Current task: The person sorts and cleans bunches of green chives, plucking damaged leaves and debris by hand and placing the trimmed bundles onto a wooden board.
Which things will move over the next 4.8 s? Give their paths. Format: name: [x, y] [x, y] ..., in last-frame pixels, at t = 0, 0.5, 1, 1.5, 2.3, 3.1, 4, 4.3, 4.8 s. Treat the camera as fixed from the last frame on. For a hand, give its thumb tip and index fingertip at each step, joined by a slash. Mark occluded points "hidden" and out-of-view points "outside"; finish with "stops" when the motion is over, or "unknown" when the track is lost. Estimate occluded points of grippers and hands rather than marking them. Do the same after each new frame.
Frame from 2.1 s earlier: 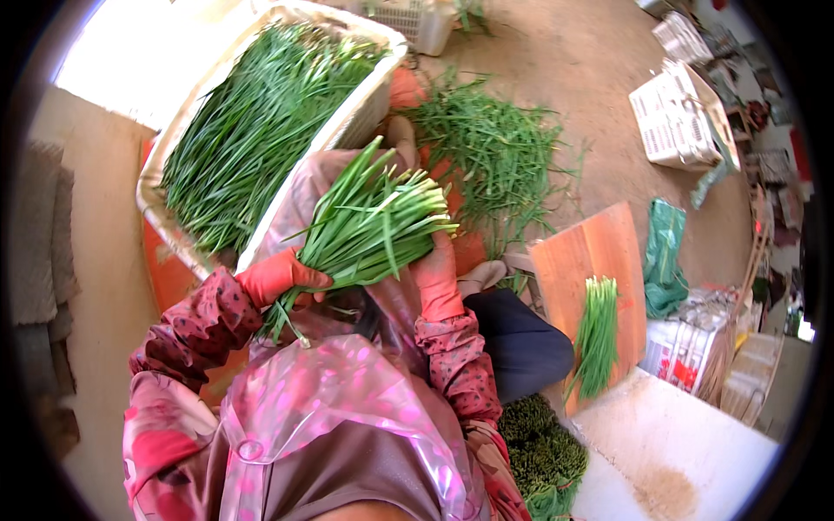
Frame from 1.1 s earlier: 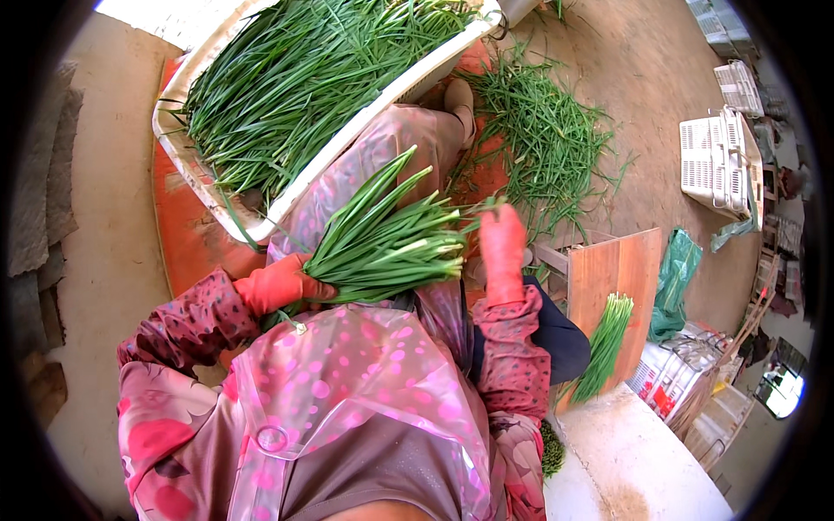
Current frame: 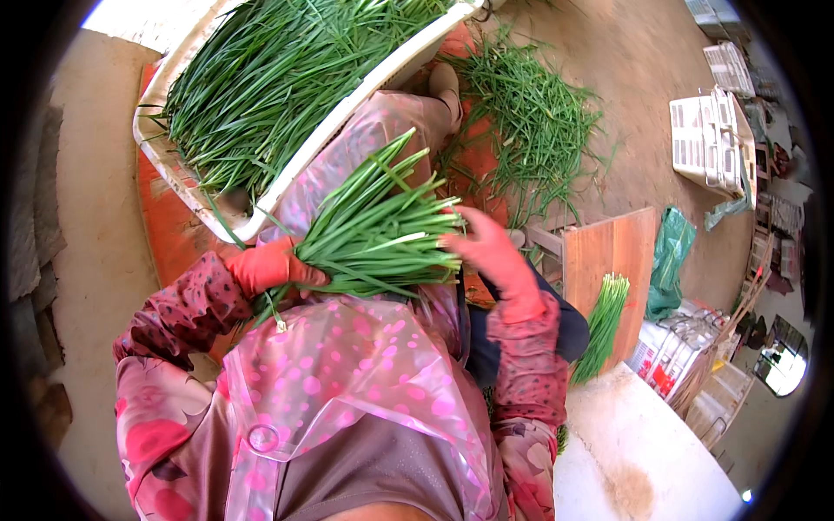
bunch of green chives: [369, 237] [367, 187] [364, 185] [369, 198] [370, 198] [369, 195] [349, 199] stops
left hand: [327, 274]/[336, 271] [327, 228]/[333, 219] [329, 218]/[338, 203] [337, 236]/[345, 211] [337, 242]/[344, 220] [343, 234]/[346, 225] [309, 231]/[315, 229] [321, 230]/[324, 229] [312, 219]/[318, 224]
right hand: [451, 223]/[454, 207] [513, 192]/[499, 187] [523, 215]/[508, 211] [478, 176]/[471, 182] [544, 170]/[527, 170] [525, 145]/[545, 123] [519, 170]/[511, 166] [448, 134]/[439, 137] [439, 193]/[440, 180]

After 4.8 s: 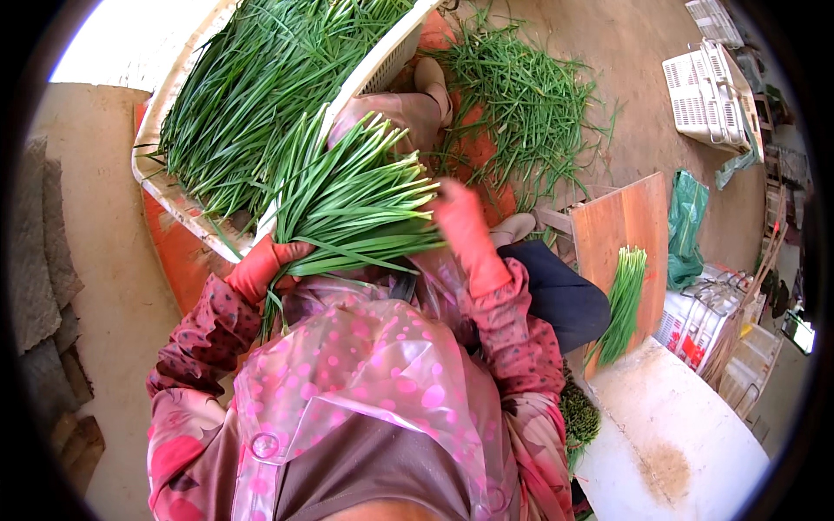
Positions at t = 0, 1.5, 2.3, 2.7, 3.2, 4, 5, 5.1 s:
bunch of green chives: [345, 208] [357, 204] [443, 164] [409, 245] [404, 266] [400, 266] [409, 266] [410, 266]
left hand: [309, 236]/[317, 239] [329, 232]/[331, 240] [406, 208]/[406, 187] [332, 273]/[355, 220] [407, 276]/[427, 236] [392, 292]/[403, 270] [383, 271]/[397, 280] [384, 277]/[399, 278]
right hand: [431, 189]/[431, 176] [490, 240]/[491, 229] [399, 209]/[384, 197] [458, 179]/[421, 156] [467, 186]/[426, 161] [445, 243]/[455, 235] [492, 167]/[481, 147] [449, 186]/[439, 164]

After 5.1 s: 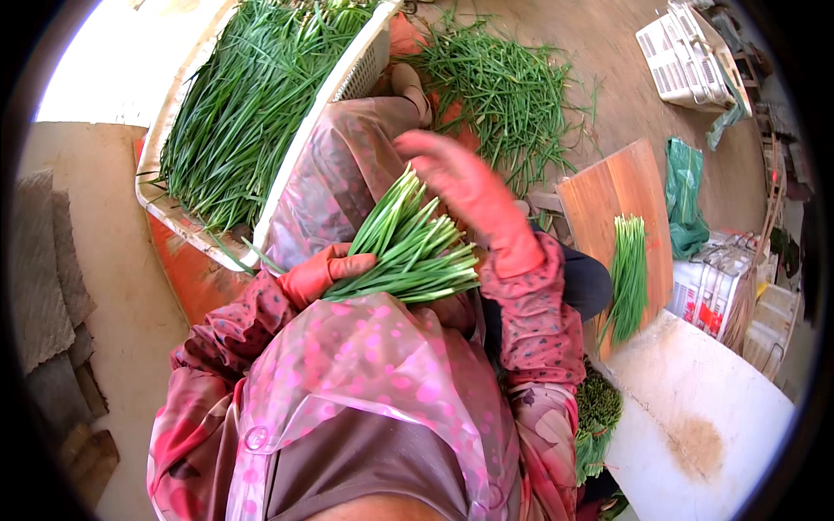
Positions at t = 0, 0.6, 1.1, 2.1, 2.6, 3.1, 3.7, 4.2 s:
bunch of green chives: [397, 251] [384, 239] [376, 253] [377, 256] [373, 260] [373, 266] [378, 268] [386, 258]
left hand: [371, 262]/[389, 265] [356, 263]/[373, 256] [368, 282]/[382, 267] [411, 206]/[437, 225] [413, 222]/[438, 229] [411, 218]/[433, 233] [415, 256]/[433, 251] [410, 234]/[428, 235]
right hand: [422, 166]/[414, 150] [458, 260]/[449, 230] [396, 193]/[399, 169] [470, 256]/[466, 245] [459, 251]/[470, 231] [425, 247]/[421, 215] [436, 212]/[435, 209] [488, 234]/[470, 208]

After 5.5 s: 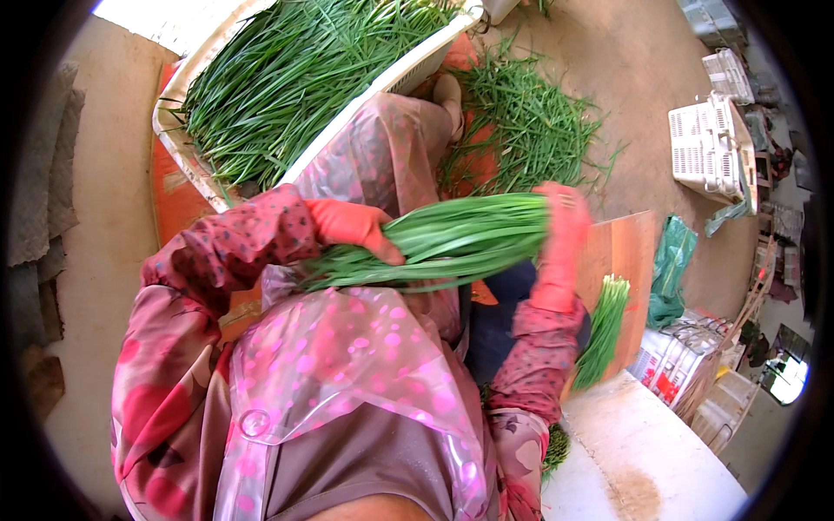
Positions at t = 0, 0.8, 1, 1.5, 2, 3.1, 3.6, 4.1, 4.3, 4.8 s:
bunch of green chives: [443, 238] [513, 134] [497, 131] [503, 171] [386, 169] [385, 159] [381, 171] [406, 110] [452, 139] [477, 191]
left hand: [399, 261]/[407, 263] [488, 196]/[502, 219] [484, 200]/[499, 214] [406, 192]/[419, 157] [300, 208]/[323, 156] [303, 195]/[334, 152] [302, 183]/[337, 152] [361, 210]/[380, 200] [393, 231]/[404, 234] [410, 277]/[440, 268]
right hand: [549, 188]/[545, 191] [449, 235]/[473, 214] [455, 261]/[465, 242] [484, 191]/[476, 171] [555, 215]/[546, 201] [476, 170]/[474, 164] [445, 124]/[443, 106] [498, 210]/[494, 204] [452, 267]/[448, 259] [502, 231]/[502, 216]

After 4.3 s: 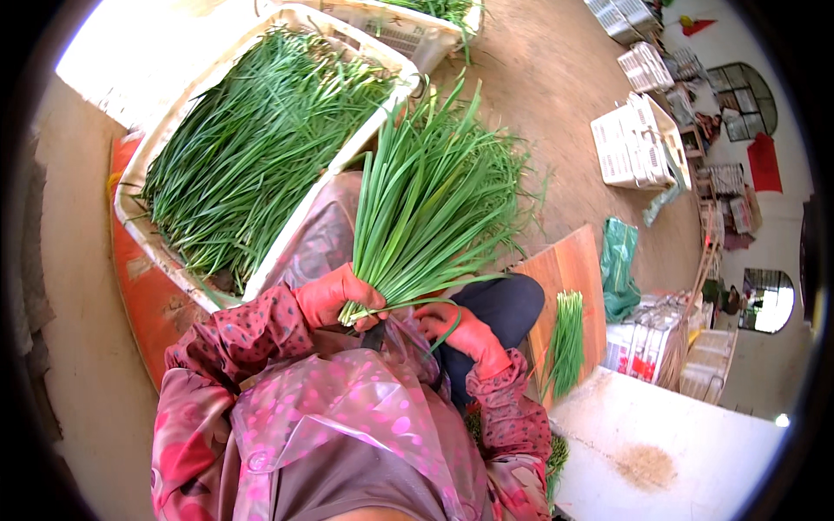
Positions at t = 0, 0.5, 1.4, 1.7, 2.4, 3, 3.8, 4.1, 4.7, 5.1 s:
bunch of green chives: [417, 215] [444, 256] [415, 238] [410, 230] [416, 233] [419, 242] [411, 231] [412, 227] [413, 220] [420, 224]
left hand: [380, 303]/[389, 303] [401, 339]/[423, 326] [400, 316]/[417, 315] [400, 311]/[410, 310] [403, 313]/[413, 306] [402, 324]/[409, 317] [395, 303]/[400, 307] [396, 299]/[402, 300] [399, 307]/[404, 305] [395, 313]/[403, 306]
right hand: [427, 320]/[421, 314] [475, 290]/[472, 277] [407, 318]/[413, 308] [416, 303]/[418, 287] [421, 262]/[423, 258] [441, 240]/[433, 246] [438, 286]/[424, 297] [437, 294]/[436, 279] [403, 276]/[405, 274] [450, 291]/[439, 291]

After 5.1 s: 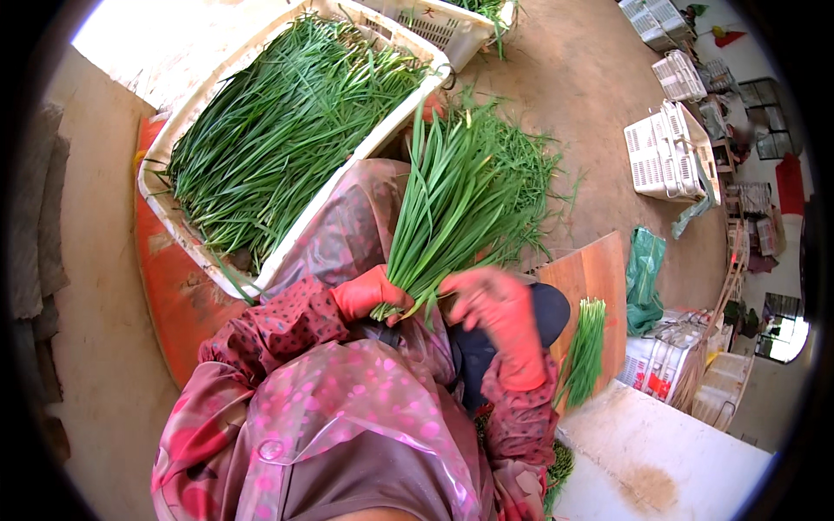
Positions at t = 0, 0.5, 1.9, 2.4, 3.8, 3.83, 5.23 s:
bunch of green chives: [440, 215] [455, 241] [458, 246] [445, 245] [454, 215] [446, 225] [460, 236]
left hand: [409, 305]/[418, 299] [408, 323]/[424, 313] [401, 326]/[412, 322] [397, 322]/[413, 317] [369, 237]/[385, 202] [363, 233]/[381, 199] [441, 215]/[506, 190]
right hand: [466, 286]/[454, 285] [510, 199]/[511, 187] [583, 181]/[570, 182] [498, 220]/[495, 209] [435, 237]/[420, 227] [444, 232]/[429, 220] [461, 256]/[485, 217]

